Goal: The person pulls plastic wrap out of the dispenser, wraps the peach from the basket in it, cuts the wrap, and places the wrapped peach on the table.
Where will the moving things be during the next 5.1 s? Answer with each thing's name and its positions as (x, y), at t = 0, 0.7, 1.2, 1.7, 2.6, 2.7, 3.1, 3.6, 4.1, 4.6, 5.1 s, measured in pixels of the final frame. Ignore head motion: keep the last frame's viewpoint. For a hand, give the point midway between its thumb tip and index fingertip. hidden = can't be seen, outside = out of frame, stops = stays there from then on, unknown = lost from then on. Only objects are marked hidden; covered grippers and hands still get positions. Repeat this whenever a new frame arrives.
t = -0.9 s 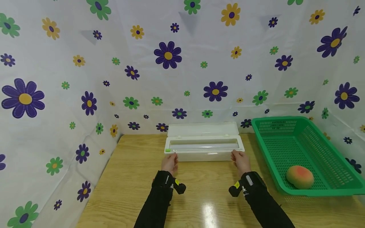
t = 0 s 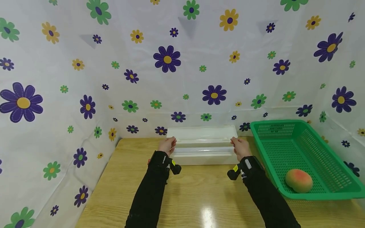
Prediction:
clear plastic wrap sheet: (204, 144) (204, 140) (203, 137) (203, 134) (205, 129) (205, 129) (205, 128) (206, 125) (207, 124) (208, 126) (209, 142)
left hand: (170, 136) (169, 130) (167, 126) (167, 120) (166, 111) (166, 109) (165, 106) (165, 102) (163, 99) (163, 106) (159, 138)
right hand: (224, 137) (225, 129) (225, 124) (227, 119) (231, 110) (232, 109) (234, 105) (237, 101) (240, 97) (245, 102) (251, 131)

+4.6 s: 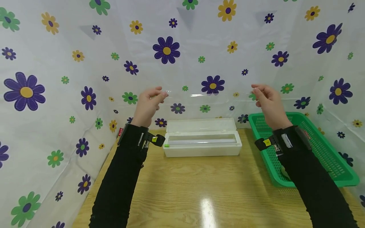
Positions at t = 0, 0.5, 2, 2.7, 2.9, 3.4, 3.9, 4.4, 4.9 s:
clear plastic wrap sheet: (205, 116) (206, 131) (206, 178) (204, 184) stops
left hand: (162, 96) (158, 127) (172, 217) (165, 225) (166, 225) (166, 221) (166, 227) (170, 227) (168, 227)
right hand: (242, 92) (247, 120) (241, 195) (229, 218) (228, 219) (226, 218) (229, 224) (229, 224) (234, 224)

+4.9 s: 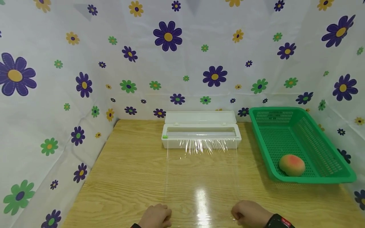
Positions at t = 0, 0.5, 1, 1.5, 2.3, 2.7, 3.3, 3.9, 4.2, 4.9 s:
left hand: (164, 216) (165, 216) (163, 215) (163, 216) (165, 206) (170, 200) (172, 198) (172, 200) stops
right hand: (229, 215) (233, 213) (234, 211) (238, 211) (236, 196) (238, 175) (261, 161) (278, 153) (276, 153) (279, 158)

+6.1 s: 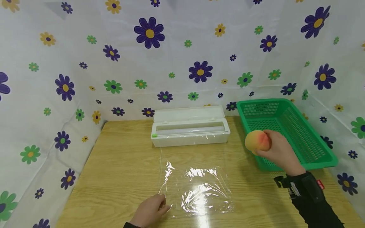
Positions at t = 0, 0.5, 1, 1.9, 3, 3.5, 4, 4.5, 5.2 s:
yellow and red peach: (258, 142) (224, 160) (198, 177) (192, 184) stops
left hand: (163, 201) (162, 203) (161, 208) (160, 214) (163, 201) (162, 194) (161, 186) (163, 184) (183, 183)
right hand: (249, 140) (214, 157) (192, 173) (185, 179) (194, 195) (206, 194) (208, 181) (208, 179) (212, 181)

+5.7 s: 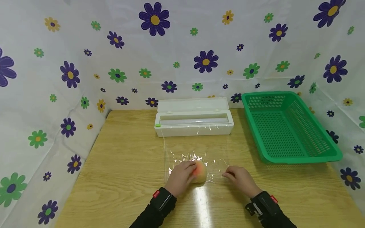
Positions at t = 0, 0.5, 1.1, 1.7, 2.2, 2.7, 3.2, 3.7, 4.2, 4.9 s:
clear plastic wrap sheet: (197, 158) (197, 156) (197, 152) (198, 148) (199, 147) (198, 147) (198, 146) (197, 143) (196, 142) (195, 140)
yellow and red peach: (197, 172) (197, 169) (195, 165) (194, 162) (195, 158) (194, 156) (194, 155) (196, 153) (195, 149) (193, 144)
left hand: (191, 167) (190, 160) (189, 154) (186, 159) (185, 155) (165, 151) (165, 143) (190, 148) (189, 142) (186, 137)
right hand: (216, 172) (208, 160) (191, 163) (189, 160) (190, 155) (190, 153) (189, 151) (189, 149) (190, 145) (190, 141)

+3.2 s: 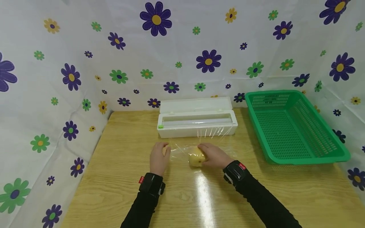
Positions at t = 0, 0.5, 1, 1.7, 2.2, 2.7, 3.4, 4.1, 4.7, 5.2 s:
clear plastic wrap sheet: (201, 148) (200, 144) (200, 143) (198, 141) (199, 139) (199, 139) (198, 140) (198, 139) stops
yellow and red peach: (197, 156) (199, 154) (199, 150) (196, 145) (198, 141) stops
left hand: (169, 144) (193, 149) (192, 143) (190, 138) (190, 142) (191, 139) stops
right hand: (193, 152) (192, 150) (193, 146) (193, 142) (192, 138) stops

